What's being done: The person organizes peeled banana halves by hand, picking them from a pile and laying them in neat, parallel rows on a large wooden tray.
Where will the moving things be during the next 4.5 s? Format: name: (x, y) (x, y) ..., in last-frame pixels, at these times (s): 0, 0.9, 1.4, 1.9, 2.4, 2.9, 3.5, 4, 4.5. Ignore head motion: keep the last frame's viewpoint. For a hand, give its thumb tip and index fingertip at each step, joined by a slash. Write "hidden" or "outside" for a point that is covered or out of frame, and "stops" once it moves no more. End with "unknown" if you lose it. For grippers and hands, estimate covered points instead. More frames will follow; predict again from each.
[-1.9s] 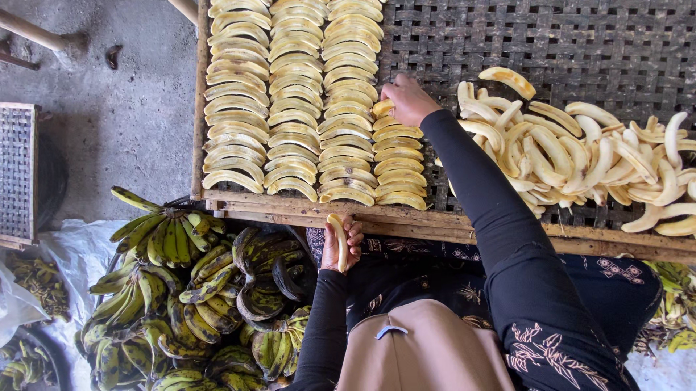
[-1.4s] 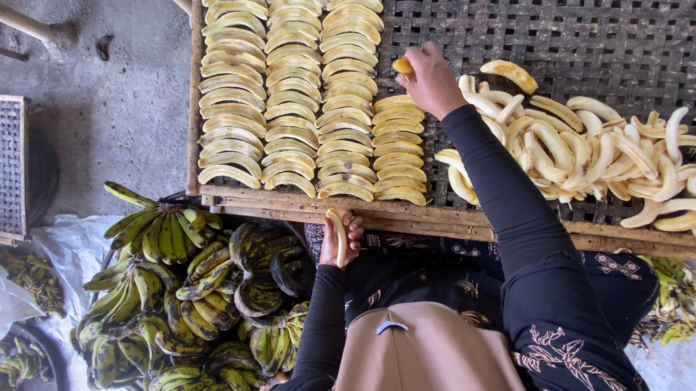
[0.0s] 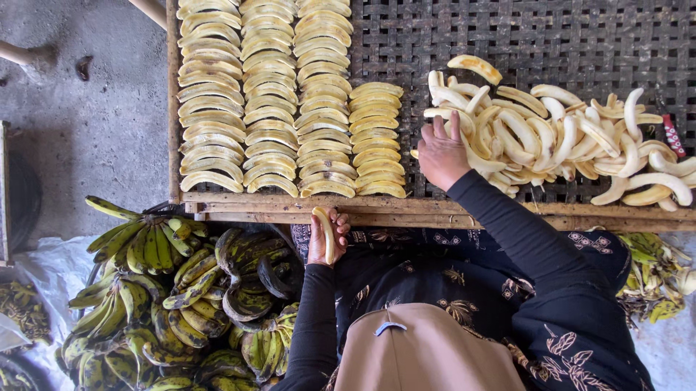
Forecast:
yellow banana half: (418, 154) (362, 78) (372, 47) (371, 67) stops
golden split banana piece: (475, 65) (475, 65) (475, 65) (475, 65) (475, 65) (464, 49) (362, 56) (375, 20) (375, 46)
right hand: (427, 152)/(432, 152) (377, 72)/(369, 66) (379, 53)/(385, 46) (388, 73)/(391, 65) (400, 70)/(404, 63) (464, 64)/(474, 44) (372, 60)/(370, 49) (375, 28)/(379, 17) (383, 55)/(386, 46)

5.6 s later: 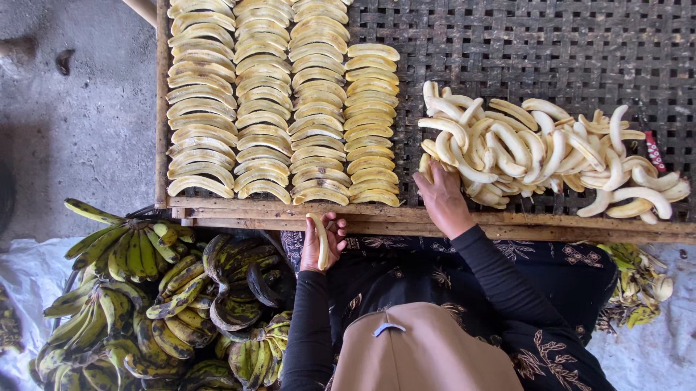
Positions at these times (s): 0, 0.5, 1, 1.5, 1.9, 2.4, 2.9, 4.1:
yellow banana half: (425, 164) (419, 175) (376, 75) (380, 24) (376, 38) (384, 23) (371, 29) (376, 15)
right hand: (425, 190)/(419, 174) (415, 190)/(415, 183) (389, 67)/(384, 72) (392, 14)/(390, 24) (389, 1)/(397, 2) (351, 32)/(365, 28) (382, 31)/(383, 22) (434, 151)/(438, 143)

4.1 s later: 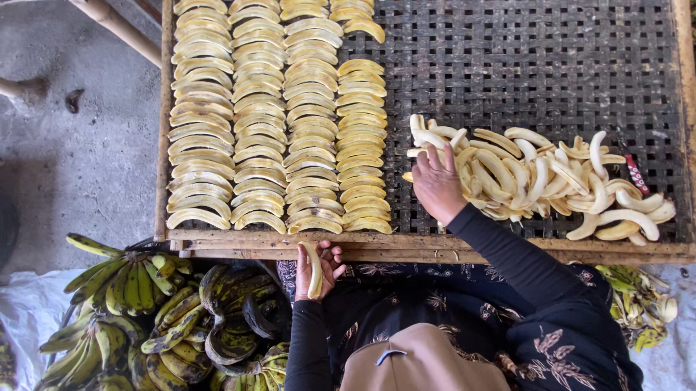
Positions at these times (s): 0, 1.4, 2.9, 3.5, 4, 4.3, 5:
yellow banana half: (411, 176) (361, 32) (367, 39) stops
right hand: (423, 180)/(426, 171) (363, 42)/(365, 31) (325, 256)/(318, 242) (563, 194)/(570, 191) (605, 204)/(614, 203) (599, 169)/(599, 156) (576, 175)/(582, 161)

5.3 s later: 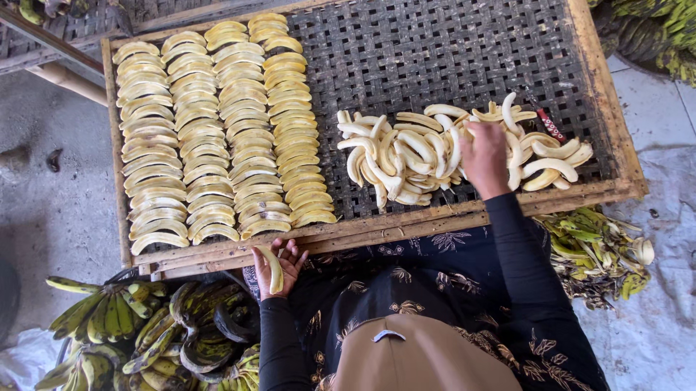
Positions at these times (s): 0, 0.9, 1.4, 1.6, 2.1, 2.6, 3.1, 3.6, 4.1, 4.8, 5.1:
pale peeled banana piece: (274, 268) (276, 271) (274, 270) (274, 269) (286, 262) (303, 262) (289, 270) (265, 283) (259, 285) stops
slender pale banana half: hidden hidden hidden hidden (364, 145) (379, 199) (330, 217) (291, 123) (265, 65) (270, 60) (264, 59)
left hand: (251, 248)/(279, 244) (254, 253)/(283, 247) (253, 253)/(281, 248) (252, 252)/(280, 247) (265, 245)/(290, 236) (281, 246)/(307, 238) (269, 256)/(289, 253) (240, 274)/(262, 267) (235, 275)/(260, 270) stops
right hand: (458, 141)/(463, 128) (349, 156)/(356, 141) (355, 142)/(360, 136) (361, 136)/(357, 126) (387, 146)/(383, 137) (391, 204)/(396, 192) (359, 215)/(358, 208) (323, 116)/(324, 111) (290, 62)/(291, 56) (305, 58)/(301, 57) (301, 64)/(299, 64)

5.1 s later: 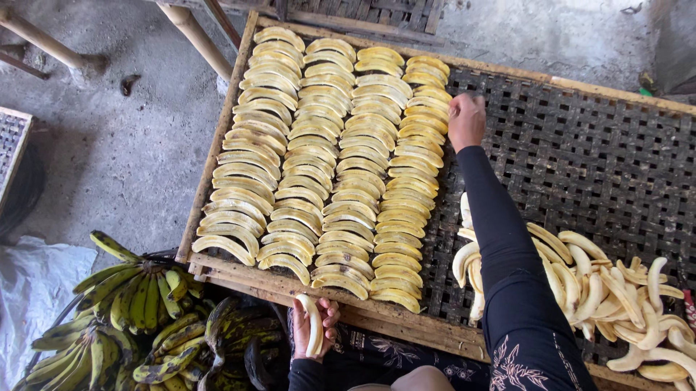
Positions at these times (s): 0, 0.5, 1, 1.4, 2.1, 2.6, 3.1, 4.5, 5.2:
pale peeled banana piece: (314, 324) (312, 327) (315, 330) (343, 330) (457, 363) (500, 242) (479, 104) stops
slender pale banana half: (433, 92) (448, 118) stops
left hand: (290, 299)/(324, 305) (290, 300)/(322, 307) (298, 299)/(321, 307) (326, 306)/(343, 311) (462, 372)/(463, 331) (340, 317)/(329, 307) (323, 315)/(310, 301) (324, 309)/(311, 295) (321, 315)/(309, 303)
right hand: (454, 107)/(454, 107) (470, 136)/(469, 133) (479, 265)/(488, 247) (446, 365)/(453, 350) (455, 371)/(453, 351) (502, 247)/(507, 233) (482, 109)/(489, 98) (481, 112)/(494, 105) (486, 252)/(488, 238)

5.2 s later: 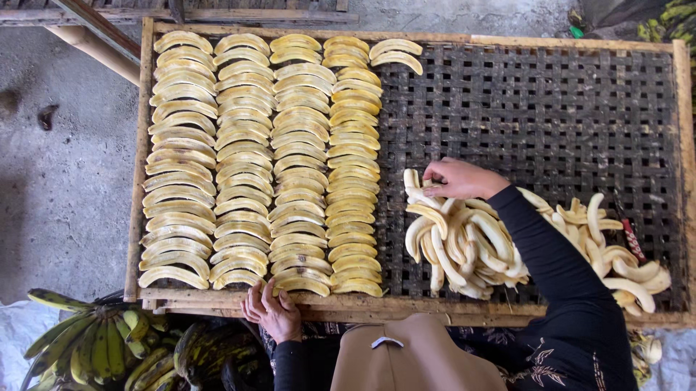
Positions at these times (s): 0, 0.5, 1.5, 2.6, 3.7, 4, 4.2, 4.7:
pale peeled banana piece: (433, 187) (437, 185) (392, 69) (405, 78) stops
pale peeled banana piece: hidden hidden hidden hidden (427, 202) (415, 198) (433, 182) (418, 100)
right hand: (427, 195)/(429, 182) (437, 192)/(435, 181) (410, 68)/(403, 61) (413, 86)/(425, 76) (424, 195)/(433, 187) (411, 207)/(421, 193) (427, 177)/(438, 171) (409, 102)/(422, 95)

